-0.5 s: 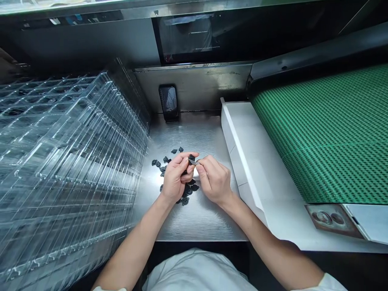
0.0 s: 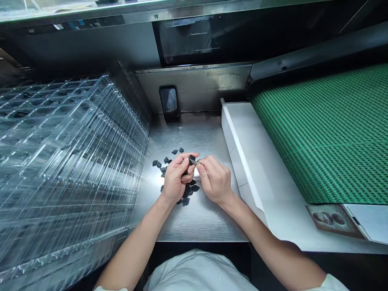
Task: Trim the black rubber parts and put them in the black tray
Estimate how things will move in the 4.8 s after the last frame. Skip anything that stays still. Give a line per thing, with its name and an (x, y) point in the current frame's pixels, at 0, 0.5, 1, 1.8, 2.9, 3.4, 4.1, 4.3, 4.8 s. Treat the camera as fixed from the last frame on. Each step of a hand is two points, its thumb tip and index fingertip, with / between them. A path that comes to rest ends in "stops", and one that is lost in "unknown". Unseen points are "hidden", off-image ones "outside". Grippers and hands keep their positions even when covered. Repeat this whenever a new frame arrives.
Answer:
thin metal trimming knife: (198, 162) (200, 161) (200, 173) (217, 160) (196, 164) stops
small black rubber part: (192, 160) (192, 160) (176, 162) hidden hidden hidden hidden hidden hidden
left hand: (190, 158)/(196, 155) (190, 158)/(197, 156) (178, 153)/(178, 155) (182, 156)/(186, 150) (188, 159)/(191, 156) stops
right hand: (200, 166)/(197, 171) (202, 165)/(197, 169) (191, 171)/(189, 170) (199, 160)/(201, 161) (199, 163)/(197, 171) stops

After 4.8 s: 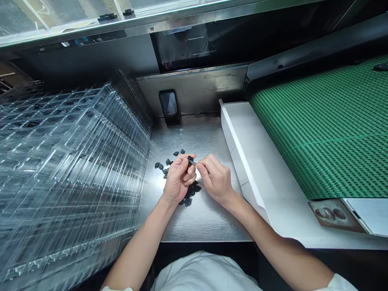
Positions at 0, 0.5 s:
thin metal trimming knife: (196, 164) (207, 159)
right hand: (201, 164)/(199, 171) (209, 159)/(204, 164)

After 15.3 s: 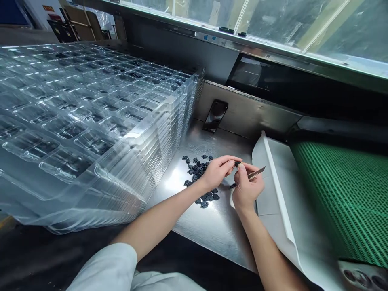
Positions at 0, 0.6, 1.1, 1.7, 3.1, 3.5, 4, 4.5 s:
thin metal trimming knife: (250, 176) (247, 174) (250, 175) (251, 170) (239, 169) (238, 170) (239, 170) (242, 168)
right hand: (240, 165)/(241, 166) (240, 164)/(238, 172) (240, 164)/(237, 169) (247, 166)/(235, 168) (241, 170)/(237, 174) stops

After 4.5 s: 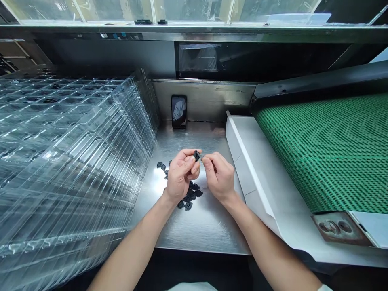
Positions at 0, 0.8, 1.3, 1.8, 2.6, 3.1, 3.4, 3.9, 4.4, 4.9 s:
thin metal trimming knife: (204, 159) (196, 173) (215, 162) (212, 161) (215, 162) (200, 160) (200, 161) (201, 162) (201, 161) (213, 165)
small black rubber part: hidden (185, 165) (201, 161) (199, 160) (200, 158) (194, 155) (195, 155) (196, 157) (196, 156) (199, 158)
left hand: (196, 156)/(199, 152) (183, 153)/(187, 153) (194, 158)/(196, 155) (200, 157)/(202, 154) (200, 158)/(200, 153) (195, 156)/(194, 151) (196, 157)/(194, 152) (197, 158)/(195, 153) (197, 158)/(196, 153) (199, 159)/(199, 155)
right hand: (207, 159)/(203, 165) (186, 170)/(184, 164) (205, 158)/(203, 162) (200, 157)/(200, 161) (204, 158)/(202, 159) (202, 160)/(197, 166) (202, 161)/(199, 168) (204, 161)/(201, 168) (204, 162)/(201, 169) (203, 159)/(203, 165)

